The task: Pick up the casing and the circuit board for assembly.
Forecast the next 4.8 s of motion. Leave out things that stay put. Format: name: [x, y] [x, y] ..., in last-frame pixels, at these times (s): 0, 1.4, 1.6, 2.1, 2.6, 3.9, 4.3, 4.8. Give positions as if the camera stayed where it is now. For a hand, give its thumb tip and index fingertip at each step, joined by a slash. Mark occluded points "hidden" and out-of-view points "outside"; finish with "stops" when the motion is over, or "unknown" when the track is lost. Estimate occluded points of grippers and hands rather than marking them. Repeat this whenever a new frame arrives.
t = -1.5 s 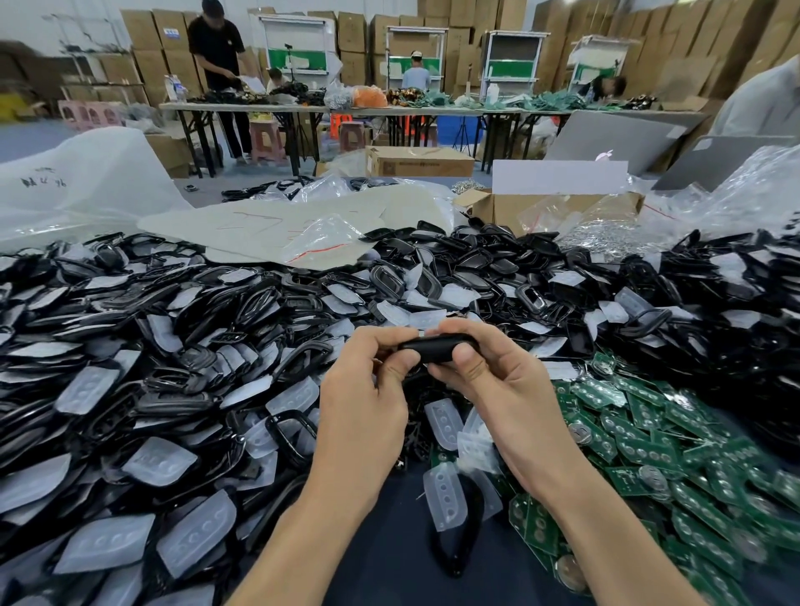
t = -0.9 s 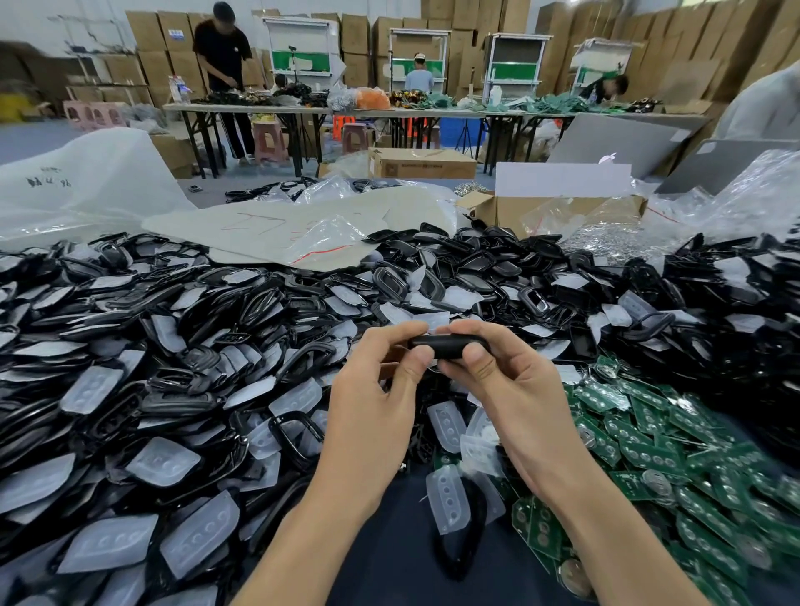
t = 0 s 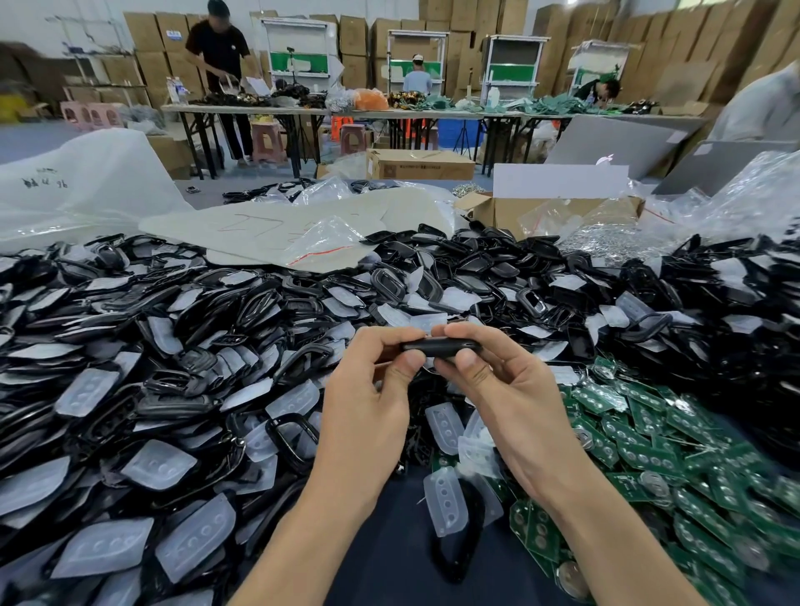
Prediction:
assembled black key fob casing: [441, 347] [435, 353] [436, 355] [430, 357] [428, 359] [429, 361] [427, 365] [438, 350]
left hand: [416, 351]/[428, 334] [427, 356]/[453, 336] [426, 361]/[450, 339] [420, 360]/[447, 342] [427, 359]/[448, 343] [414, 345]/[428, 337] [420, 344]/[431, 355] [428, 349]/[445, 326]
right hand: [456, 349]/[441, 328] [443, 356]/[460, 359] [446, 360]/[460, 361] [435, 363]/[452, 365] [437, 367]/[452, 368] [451, 346]/[451, 331] [439, 355]/[449, 337] [455, 344]/[471, 336]

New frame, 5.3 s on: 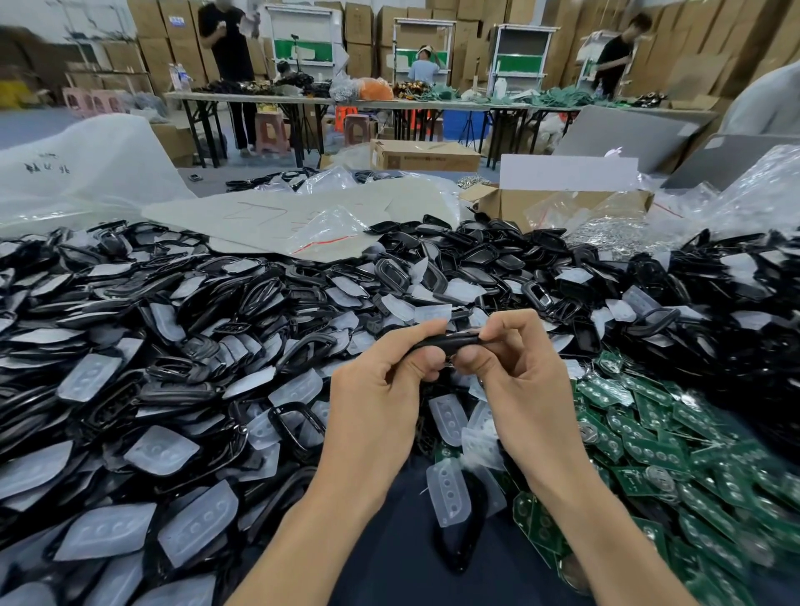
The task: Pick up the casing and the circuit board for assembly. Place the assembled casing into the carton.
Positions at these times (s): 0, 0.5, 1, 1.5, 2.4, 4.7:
left hand: [429, 350]/[451, 324] [446, 346]/[456, 317] [442, 353]/[461, 326] [434, 351]/[449, 333] [445, 340]/[463, 334] [398, 390]/[425, 370]
right hand: [457, 345]/[475, 337] [457, 338]/[479, 336] [458, 341]/[481, 337] [450, 345]/[477, 324] [463, 345]/[479, 328] [471, 351]/[464, 319]

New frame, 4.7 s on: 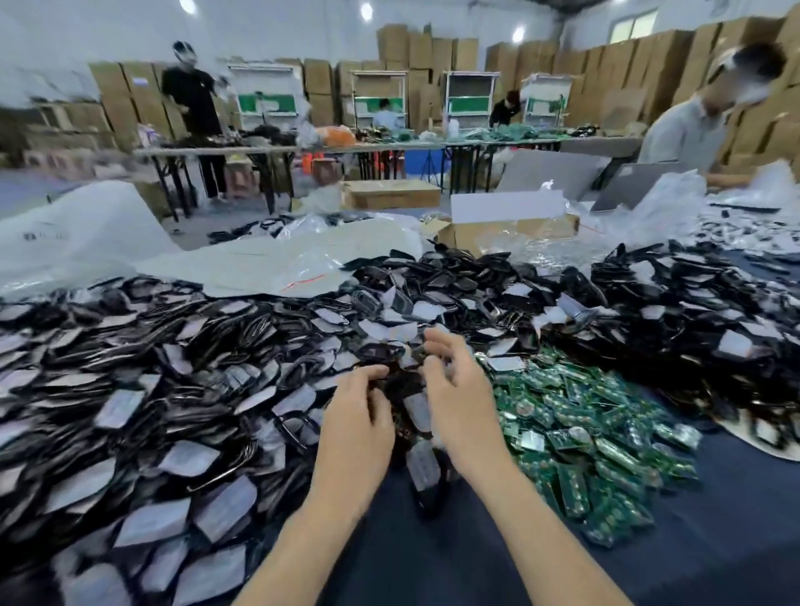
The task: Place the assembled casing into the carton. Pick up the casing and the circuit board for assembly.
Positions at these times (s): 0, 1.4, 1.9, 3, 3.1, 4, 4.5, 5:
black casing half with translucent button pad: hidden hidden [402, 403] [387, 370] stops
left hand: [377, 390]/[396, 371] [400, 384]/[403, 377] [418, 398]/[407, 385] [378, 359]/[385, 357] [378, 358]/[388, 358] [386, 353]/[396, 351] [377, 353]/[401, 349] [384, 353]/[401, 347]
right hand: [430, 353]/[422, 329] [474, 350]/[458, 324] [474, 349]/[457, 327] [390, 369]/[386, 354] [392, 369]/[389, 355] [395, 364]/[388, 354] stops

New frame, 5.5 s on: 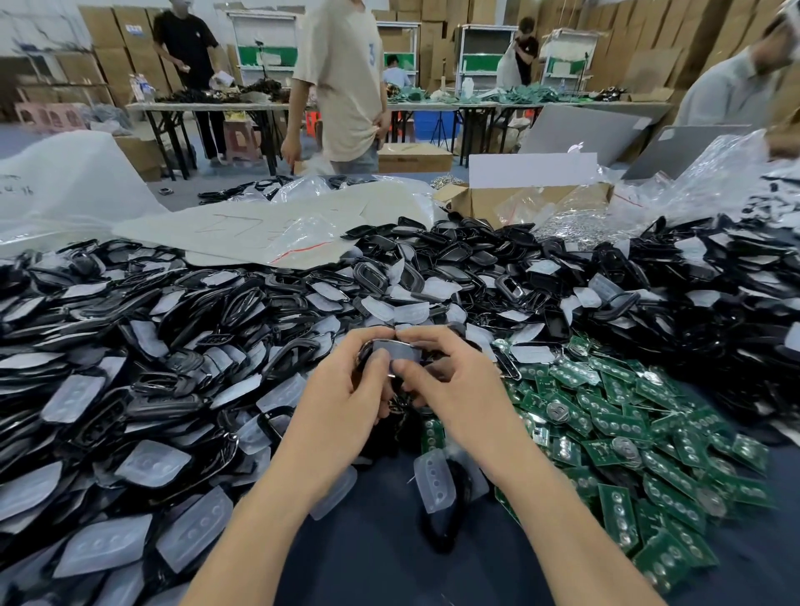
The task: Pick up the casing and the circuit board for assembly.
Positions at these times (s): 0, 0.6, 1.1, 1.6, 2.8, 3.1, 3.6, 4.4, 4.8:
black casing half with translucent button pad: [390, 356] [391, 359] [392, 388] [410, 552] [404, 555] stops
green circuit board: hidden hidden hidden hidden [524, 413] [467, 347] [349, 308] [363, 313] [370, 320]
black casing half: hidden hidden hidden hidden hidden hidden hidden [456, 287] [494, 269]
left hand: [383, 351]/[402, 333] [382, 351]/[396, 330] [373, 367]/[394, 368] [418, 539]/[433, 525] [534, 422]/[524, 396] [472, 356]/[475, 362] [355, 309]/[358, 312] [368, 308]/[369, 305] [389, 324]/[390, 314]
right hand: [395, 361]/[395, 336] [430, 339]/[417, 326] [463, 332]/[442, 326] [493, 352]/[468, 333] [579, 341]/[576, 312] [559, 338]/[552, 310] [481, 259]/[478, 245] [467, 288]/[461, 270] [505, 256]/[495, 258]

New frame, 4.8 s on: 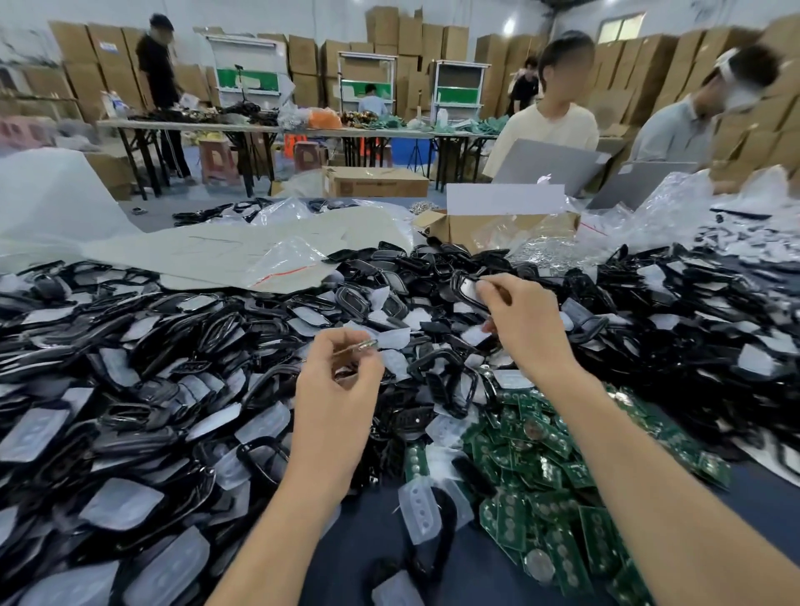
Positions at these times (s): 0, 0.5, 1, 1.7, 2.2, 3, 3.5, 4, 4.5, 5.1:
green circuit board: [355, 347] [371, 351] [379, 365] [411, 378] [399, 382] [384, 343] [396, 358] stops
black casing half: [474, 295] [460, 335] [446, 343] [422, 348] [427, 346] [433, 337] [479, 344] [439, 348] [406, 352] [402, 357]
left hand: [374, 351]/[374, 341] [369, 359]/[374, 342] [390, 367]/[393, 356] [391, 380]/[414, 383] [381, 379]/[405, 377] [377, 349]/[383, 335] [385, 359]/[382, 341] [387, 358]/[384, 340] [385, 357]/[381, 349] [385, 357]/[380, 349]
right hand: [484, 283]/[474, 284] [461, 337]/[451, 319] [456, 353]/[444, 323] [431, 353]/[418, 327] [436, 359]/[424, 327] [447, 345]/[440, 321] [473, 335]/[476, 325] [436, 349]/[436, 318] [417, 370]/[405, 340] [412, 372]/[399, 342]

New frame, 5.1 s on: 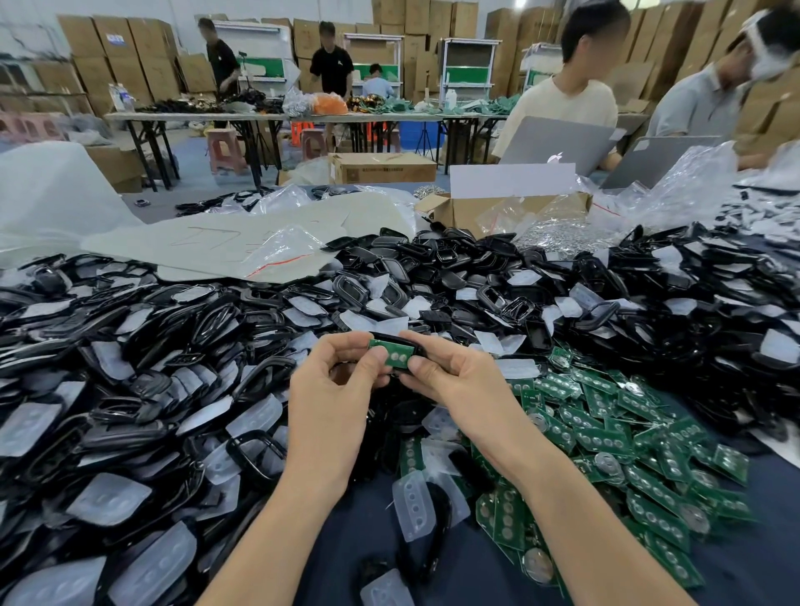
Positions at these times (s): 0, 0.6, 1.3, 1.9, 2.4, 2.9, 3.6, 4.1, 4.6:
black casing half with translucent button pad: [384, 586] [384, 586] [384, 586] [384, 586] [384, 586] [394, 577] [357, 401] [369, 369] [372, 377]
green circuit board: [391, 355] [388, 357] [390, 356] [403, 361] [432, 388] [461, 482] [484, 397] [417, 362] [406, 375]
black casing half: [398, 347] [392, 351] [392, 351] [403, 357] [428, 391] [459, 488] [484, 398] [417, 363] [406, 378]
left hand: [378, 348]/[373, 339] [375, 350]/[368, 342] [380, 350]/[358, 317] [385, 357]/[387, 347] [359, 495]/[337, 549] [406, 580]/outside [360, 404]/[350, 402] [375, 363]/[363, 351] [382, 371]/[370, 355]
right hand: [408, 363]/[394, 332] [401, 364]/[388, 333] [401, 363]/[389, 336] [392, 368]/[399, 355] [426, 393]/[436, 380] [454, 490]/[460, 472] [463, 391]/[462, 396] [401, 353]/[386, 349] [393, 368]/[383, 370]

